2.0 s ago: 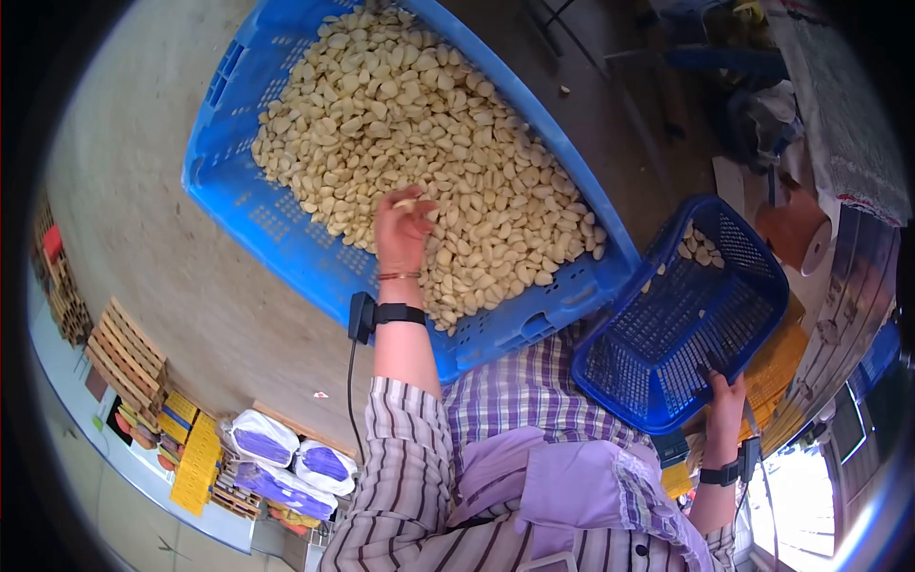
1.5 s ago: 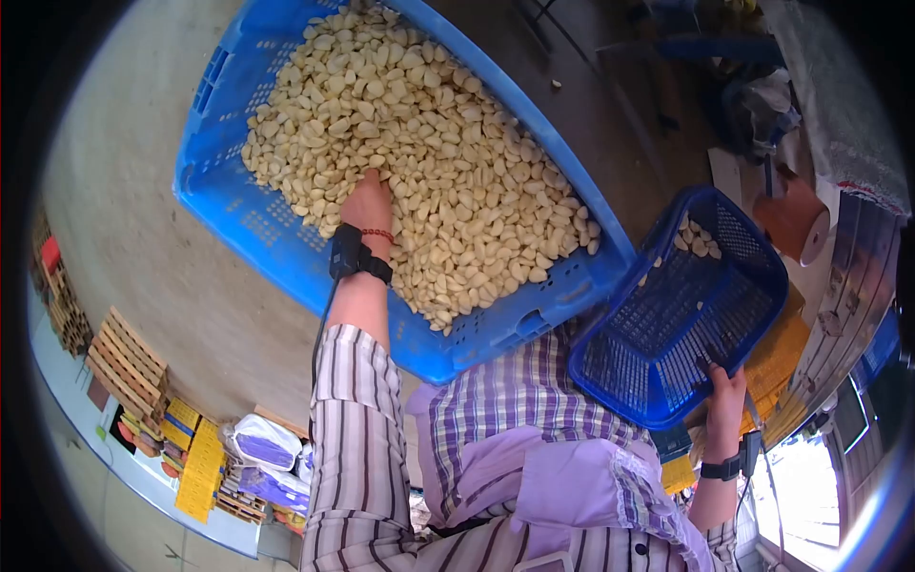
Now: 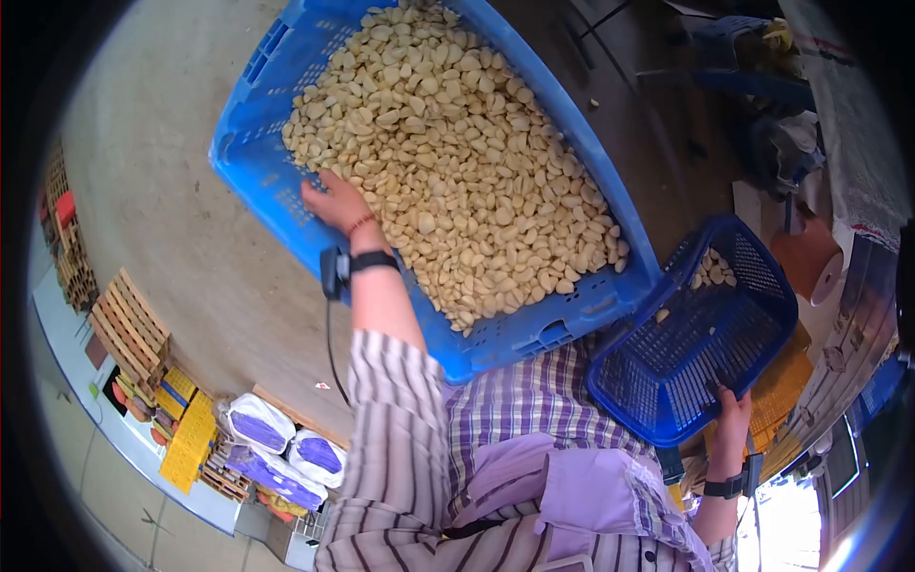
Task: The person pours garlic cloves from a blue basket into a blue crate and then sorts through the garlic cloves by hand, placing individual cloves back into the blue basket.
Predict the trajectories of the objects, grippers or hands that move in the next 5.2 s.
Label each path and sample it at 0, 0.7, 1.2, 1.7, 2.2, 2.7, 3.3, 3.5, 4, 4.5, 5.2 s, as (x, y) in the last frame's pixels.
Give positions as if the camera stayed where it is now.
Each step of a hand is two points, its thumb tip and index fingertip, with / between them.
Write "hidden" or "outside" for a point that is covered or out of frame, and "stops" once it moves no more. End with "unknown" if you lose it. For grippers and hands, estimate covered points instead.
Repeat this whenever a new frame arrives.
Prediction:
left hand: (334, 168)/(316, 174) (489, 307)/(474, 271) (429, 174)/(412, 168) (405, 140)/(402, 135) (459, 259)/(447, 255) (460, 255)/(454, 253) (367, 166)/(359, 160) (385, 107)/(381, 106) (510, 263)/(515, 235) (538, 182)/(537, 162) (548, 246)/(545, 228)

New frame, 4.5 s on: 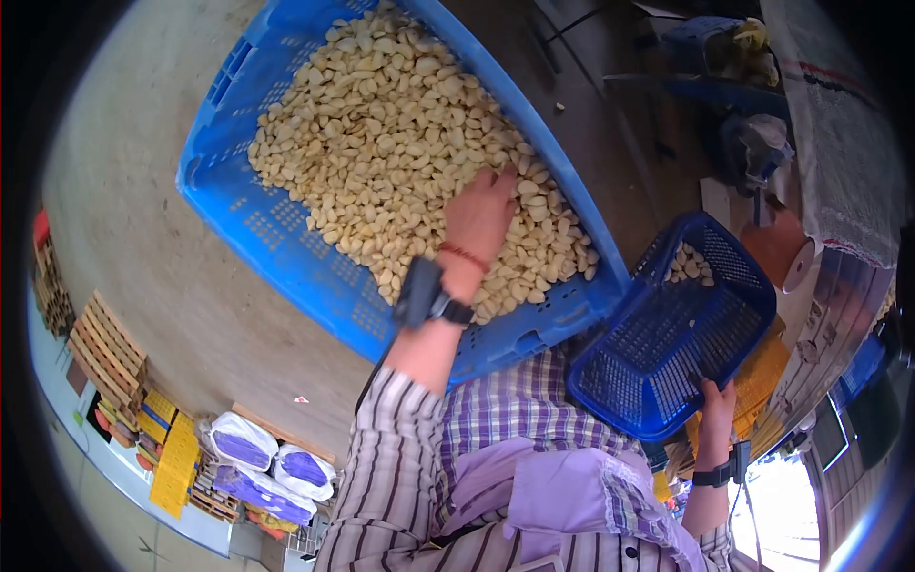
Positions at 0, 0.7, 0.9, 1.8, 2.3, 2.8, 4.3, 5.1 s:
left hand: (507, 197)/(506, 177) (518, 259)/(515, 241) (526, 306)/(521, 296) (375, 134)/(361, 129) (359, 133)/(366, 126) (308, 117)/(305, 114) (523, 226)/(511, 198) (389, 166)/(370, 164)

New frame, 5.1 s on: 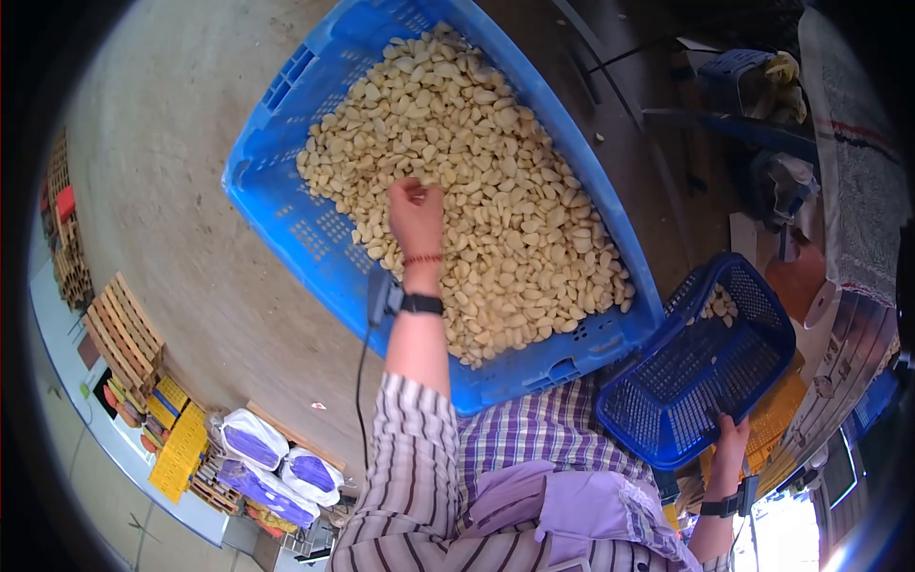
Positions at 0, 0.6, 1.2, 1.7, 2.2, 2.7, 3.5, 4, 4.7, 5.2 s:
left hand: (441, 189)/(422, 185) (384, 183)/(371, 181) (392, 173)/(383, 182) (414, 163)/(402, 173) (660, 357)/(659, 300) (408, 147)/(416, 157) (408, 222)/(405, 221) (403, 199)/(404, 199) (409, 204)/(397, 197) (359, 225)/(374, 208)

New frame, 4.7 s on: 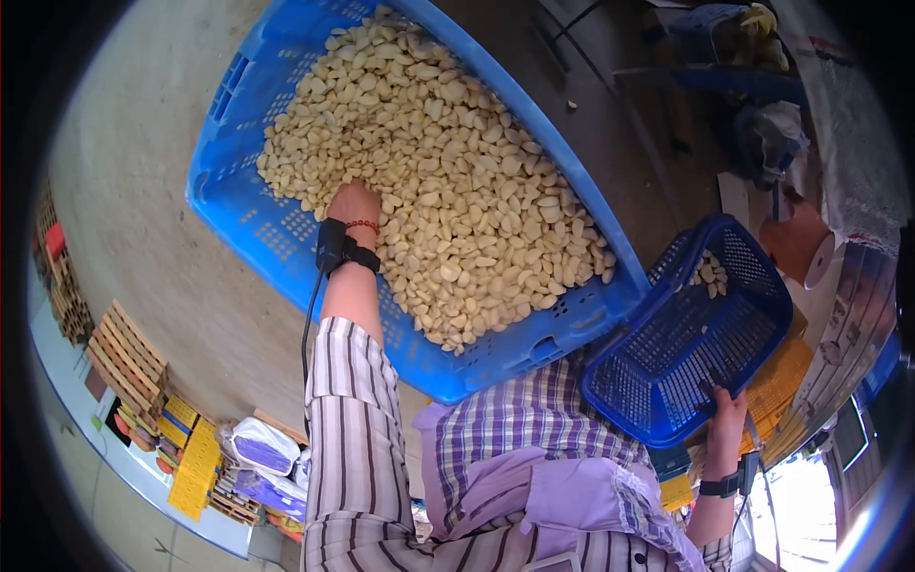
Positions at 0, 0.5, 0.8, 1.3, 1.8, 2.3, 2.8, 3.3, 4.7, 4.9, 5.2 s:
small handful of peeled garlic cloves: hidden (337, 226) (379, 225) (467, 228) hidden hidden hidden hidden hidden hidden hidden
left hand: (372, 193)/(360, 188) (313, 221)/(327, 202) (405, 176)/(387, 186) (496, 220)/(494, 218) (530, 237)/(532, 222) (358, 163)/(350, 164) (339, 149)/(337, 152) (453, 175)/(447, 166) (608, 335)/(628, 316) (436, 202)/(425, 189) (333, 197)/(319, 202)

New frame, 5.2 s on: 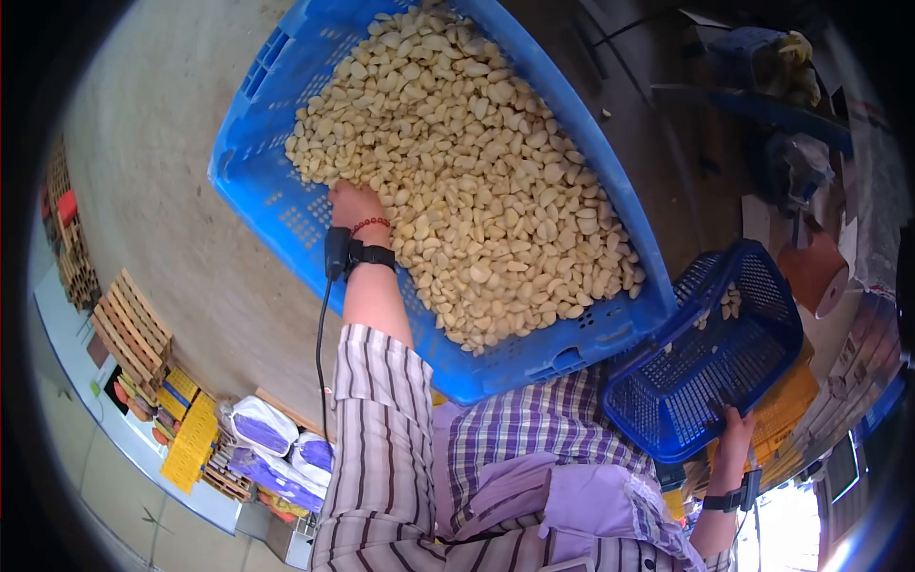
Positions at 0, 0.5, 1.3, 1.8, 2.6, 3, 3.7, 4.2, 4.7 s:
small handful of peeled garlic cloves: hidden hidden hidden hidden hidden (402, 185) (424, 223) (441, 252) (570, 273)
left hand: (363, 186)/(348, 190) (369, 186)/(351, 185) (477, 201)/(461, 179) (498, 121)/(503, 120) (454, 167)/(443, 156) (392, 171)/(400, 165) (464, 222)/(461, 211) (444, 227)/(457, 212) (602, 282)/(592, 266)

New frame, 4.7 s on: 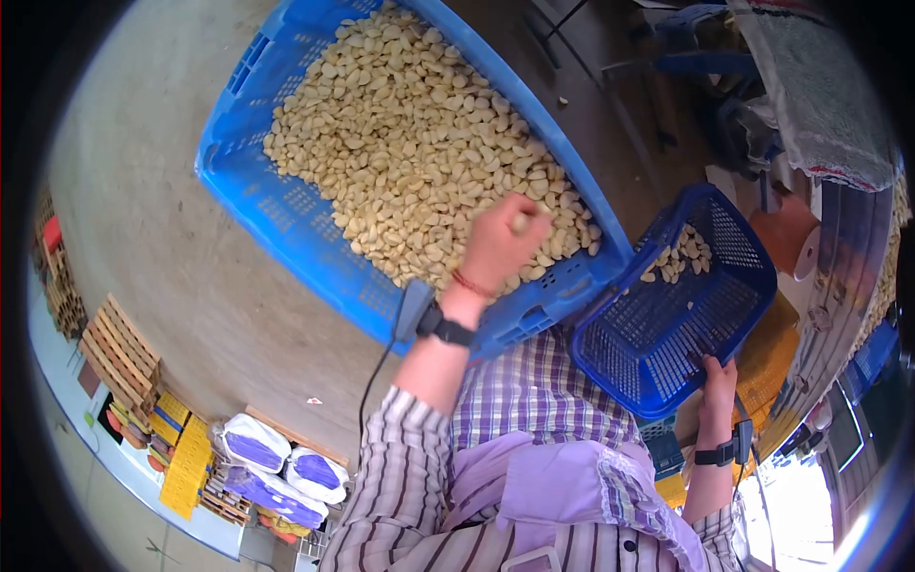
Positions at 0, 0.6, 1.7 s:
left hand: (552, 228)/(542, 216) (484, 141)/(481, 124) (347, 192)/(344, 181)

